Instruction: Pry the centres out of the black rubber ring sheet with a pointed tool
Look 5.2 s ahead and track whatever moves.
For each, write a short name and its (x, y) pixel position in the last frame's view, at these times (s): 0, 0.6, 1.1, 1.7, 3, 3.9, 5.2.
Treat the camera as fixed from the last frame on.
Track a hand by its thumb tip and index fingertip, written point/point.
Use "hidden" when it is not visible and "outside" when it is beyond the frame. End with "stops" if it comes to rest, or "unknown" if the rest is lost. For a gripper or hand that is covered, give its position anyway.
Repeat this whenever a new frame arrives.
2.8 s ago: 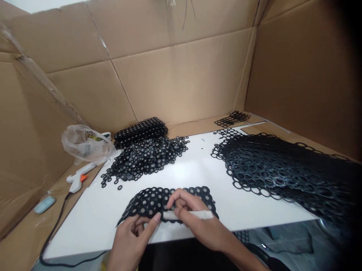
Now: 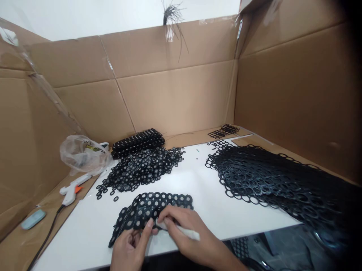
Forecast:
black rubber ring sheet: (152, 209) (151, 212) (150, 212) (150, 212) (149, 212) (148, 211) (148, 215)
white pointed tool: (178, 230) (187, 218) (187, 218) (183, 227) (188, 223) (186, 227) (191, 220)
left hand: (153, 223)/(152, 230) (159, 223)/(151, 241) (159, 222)/(154, 238) (158, 225)/(153, 240) (160, 224)/(152, 245) (158, 226)/(151, 244) (163, 228)/(151, 251)
right hand: (168, 219)/(159, 224) (183, 211)/(185, 221) (181, 212)/(182, 222) (176, 221)/(176, 233) (175, 217)/(180, 239) (169, 218)/(174, 243) (180, 218)/(189, 234)

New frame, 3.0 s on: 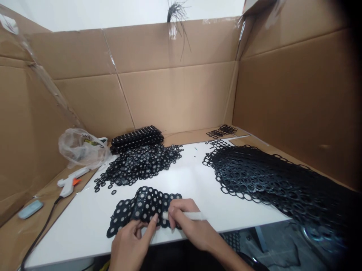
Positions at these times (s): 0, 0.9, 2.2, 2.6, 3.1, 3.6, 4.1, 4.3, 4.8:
black rubber ring sheet: (146, 205) (145, 204) (145, 208) (143, 207) (140, 207) stops
white pointed tool: (184, 216) (181, 219) (187, 213) (183, 217) (183, 221) (179, 241) (186, 227) (183, 224) (179, 240)
left hand: (157, 217)/(148, 237) (154, 219)/(147, 236) (159, 221)/(147, 242) (158, 220)/(143, 242) (156, 217)/(151, 234) (155, 219)/(148, 234) (153, 216)/(143, 234) (153, 216)/(140, 236) (150, 215)/(146, 231)
right hand: (171, 210)/(175, 230) (165, 211)/(169, 235) (176, 211)/(184, 226) (174, 214)/(181, 233) (169, 212)/(175, 237) (158, 224)/(162, 236) (165, 219)/(161, 225) (167, 218)/(163, 217) (163, 224)/(156, 227)

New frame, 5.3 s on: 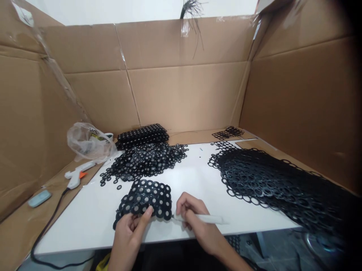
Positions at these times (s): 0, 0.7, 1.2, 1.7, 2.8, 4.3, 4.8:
white pointed tool: (198, 219) (191, 224) (191, 226) (192, 227) (190, 223) (187, 230) (190, 214)
left hand: (152, 208)/(145, 224) (156, 211)/(152, 224) (152, 205)/(154, 219) (151, 206)/(149, 223) (160, 211)/(143, 234) (159, 215)/(159, 219) (154, 208)/(153, 220)
right hand: (186, 214)/(180, 216) (176, 213)/(167, 219) (175, 214)/(164, 213) (178, 217)/(165, 207) (177, 218)/(171, 210) (170, 220)/(167, 218) (177, 208)/(170, 211)

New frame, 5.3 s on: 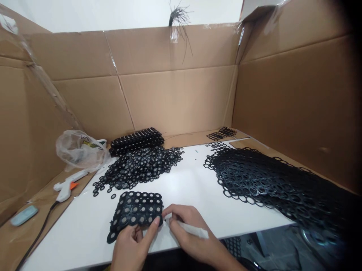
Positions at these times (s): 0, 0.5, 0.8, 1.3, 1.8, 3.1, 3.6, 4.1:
black rubber ring sheet: (136, 212) (135, 211) (135, 211) (137, 209) (136, 211) (167, 216) (184, 203) (183, 199)
white pointed tool: (187, 227) (187, 226) (189, 226) (190, 232) (187, 236) (235, 215) (212, 194) (196, 181)
left hand: (159, 218)/(148, 240) (156, 219)/(151, 234) (156, 218)/(152, 234) (156, 222)/(150, 241) (154, 225)/(153, 235) (132, 215)/(130, 215) (157, 202)/(155, 193) (158, 183)/(157, 182)
right hand: (168, 220)/(163, 218) (171, 222)/(169, 213) (171, 223)/(171, 213) (169, 225)/(167, 217) (165, 227)/(161, 222) (204, 200)/(218, 206) unknown

